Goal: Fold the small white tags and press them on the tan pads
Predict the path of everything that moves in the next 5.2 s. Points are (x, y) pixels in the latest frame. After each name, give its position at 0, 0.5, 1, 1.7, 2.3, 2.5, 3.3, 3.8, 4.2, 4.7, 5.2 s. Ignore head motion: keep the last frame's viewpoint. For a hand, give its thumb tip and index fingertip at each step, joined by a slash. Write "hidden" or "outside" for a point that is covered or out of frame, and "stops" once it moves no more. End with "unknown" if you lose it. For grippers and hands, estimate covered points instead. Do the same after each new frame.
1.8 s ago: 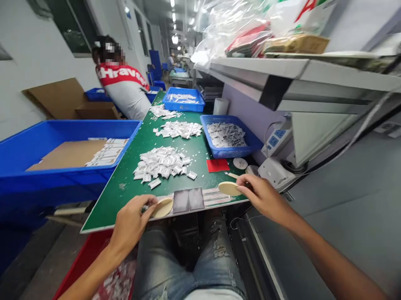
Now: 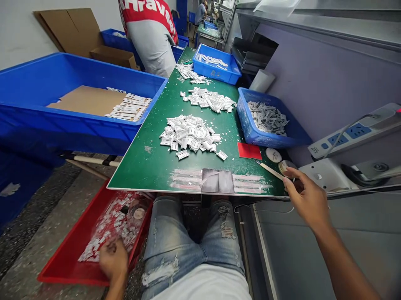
tan round pad: hidden hidden hidden hidden hidden hidden (277, 187) (226, 233) (221, 242) (211, 244) (189, 181)
tan round pad: hidden hidden hidden hidden hidden hidden hidden (221, 229) (217, 237) (223, 229) (235, 226)
left hand: (122, 230)/(122, 222) (217, 176)/(218, 169) (190, 184)/(187, 182) (182, 194)/(182, 188) (175, 191)/(177, 190) (174, 188)/(175, 187) (171, 191)/(174, 183) (221, 248)/(232, 219) (218, 258)/(224, 230) (216, 255)/(202, 232) (191, 191)/(184, 185)
right hand: (286, 181)/(286, 171) (279, 196)/(273, 186) (283, 168)/(288, 161) (283, 165)/(286, 165) (277, 161)/(287, 161) unknown

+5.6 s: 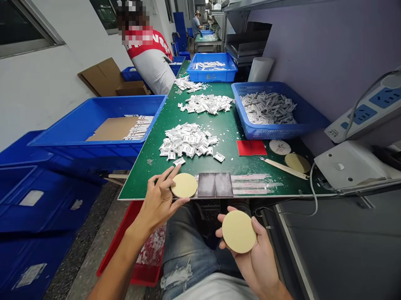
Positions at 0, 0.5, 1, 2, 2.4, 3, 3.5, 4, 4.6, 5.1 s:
tan round pad: (239, 232) (235, 231) (234, 233) (242, 184) stops
small white tag: hidden hidden hidden hidden hidden hidden hidden (157, 187) (187, 183) (189, 177)
small white tag: hidden hidden hidden hidden hidden hidden (253, 151) (257, 178) (245, 184) (243, 176)
left hand: (188, 196)/(178, 188) (191, 198)/(180, 188) (189, 195)/(183, 185) (196, 207)/(195, 185) (204, 180)/(194, 158) (204, 170)/(197, 155) (202, 144)/(204, 144) (159, 188)/(157, 182) (186, 185)/(187, 186) (186, 185)/(187, 187)
right hand: (251, 215)/(229, 209) (247, 215)/(225, 210) (247, 215)/(224, 210) (250, 176)/(249, 170) (237, 167)/(247, 146) (222, 167)/(222, 156) (252, 153)/(246, 148) (257, 179)/(251, 176) (248, 185)/(246, 187) (247, 185)/(247, 187)

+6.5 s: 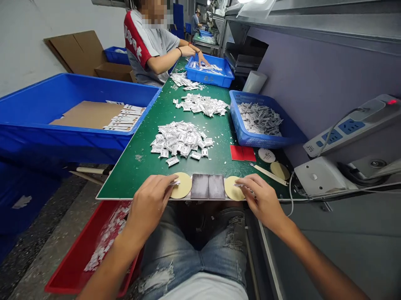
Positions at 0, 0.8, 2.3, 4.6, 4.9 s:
small white tag: (176, 182) (182, 179) (153, 195) hidden (181, 173)
small white tag: (239, 185) (236, 181) (253, 184) (242, 173) (242, 175)
left hand: (174, 187)/(177, 183) (179, 186)/(181, 185) (155, 200)/(156, 187) unknown
right hand: (244, 187)/(238, 184) (241, 186)/(241, 189) (251, 184)/(248, 181) (238, 178)/(239, 178) (239, 176)/(240, 177)

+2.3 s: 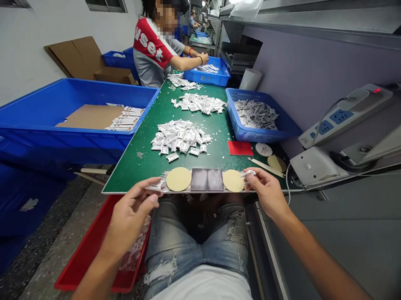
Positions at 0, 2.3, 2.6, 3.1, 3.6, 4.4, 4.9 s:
small white tag: (155, 187) hidden (181, 165) (182, 168) (186, 196) (185, 212) (190, 219)
small white tag: (249, 174) (239, 166) (239, 167) (237, 169) (221, 197) (211, 212) (209, 212)
right hand: (248, 174)/(245, 172) (235, 170)/(237, 170) (236, 169)/(238, 169) (236, 172)/(238, 172) (220, 199)/(229, 197) (210, 218)/(219, 213) (213, 216)/(219, 208)

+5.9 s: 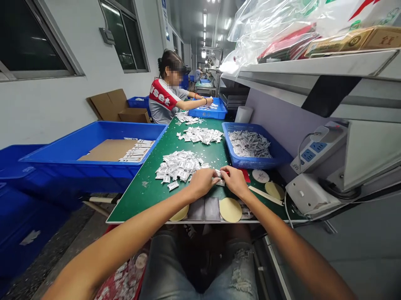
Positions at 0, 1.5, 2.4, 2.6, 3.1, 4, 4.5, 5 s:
small white tag: hidden hidden (178, 154) (167, 176) (175, 210) (174, 255) (176, 206) (177, 211)
small white tag: hidden hidden (238, 189) (237, 201) (229, 209) (231, 239) (234, 205) (232, 212)
left hand: (218, 176)/(215, 176) (199, 164)/(198, 160) (180, 152)/(183, 150) (166, 174)/(169, 168) (175, 208)/(179, 205) (171, 239)/(176, 236) (175, 209)/(175, 207) (176, 208)/(178, 209)
right hand: (224, 171)/(221, 171) (190, 180)/(194, 178) (237, 186)/(232, 181) (236, 198)/(230, 192) (231, 208)/(230, 209) (236, 229)/(230, 225) (234, 206)/(231, 201) (234, 208)/(230, 209)

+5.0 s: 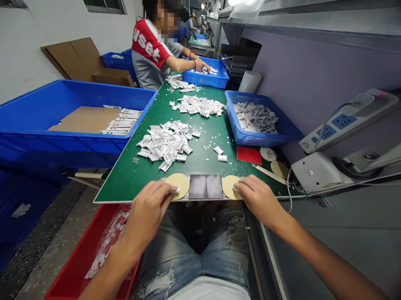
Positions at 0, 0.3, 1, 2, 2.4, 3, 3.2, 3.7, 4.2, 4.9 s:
small white tag: (177, 190) (177, 197) (164, 226) (173, 177) (175, 180) (212, 151) stops
small white tag: (236, 188) (236, 194) (245, 212) (238, 180) (238, 182) (224, 153) stops
small white tag: hidden hidden hidden hidden hidden hidden hidden (210, 139) (248, 176) (232, 174)
small white tag: hidden hidden hidden hidden hidden hidden hidden hidden (187, 142) (180, 175)
left hand: (175, 187)/(177, 187) (177, 187)/(179, 187) (162, 232)/(169, 228) (178, 176)/(176, 177) (180, 176)/(177, 176) (210, 136)/(209, 136) (201, 131)/(202, 132) (200, 134)/(202, 137) (187, 144)/(191, 143) (175, 188)/(178, 187)
right hand: (238, 185)/(233, 186) (238, 185)/(235, 187) (247, 217)/(240, 217) (236, 175)/(234, 177) (237, 175)/(236, 176) (225, 153)/(221, 147) (227, 142)/(223, 137) (209, 137)/(206, 133) (246, 178)/(237, 177) (237, 183)/(236, 185)

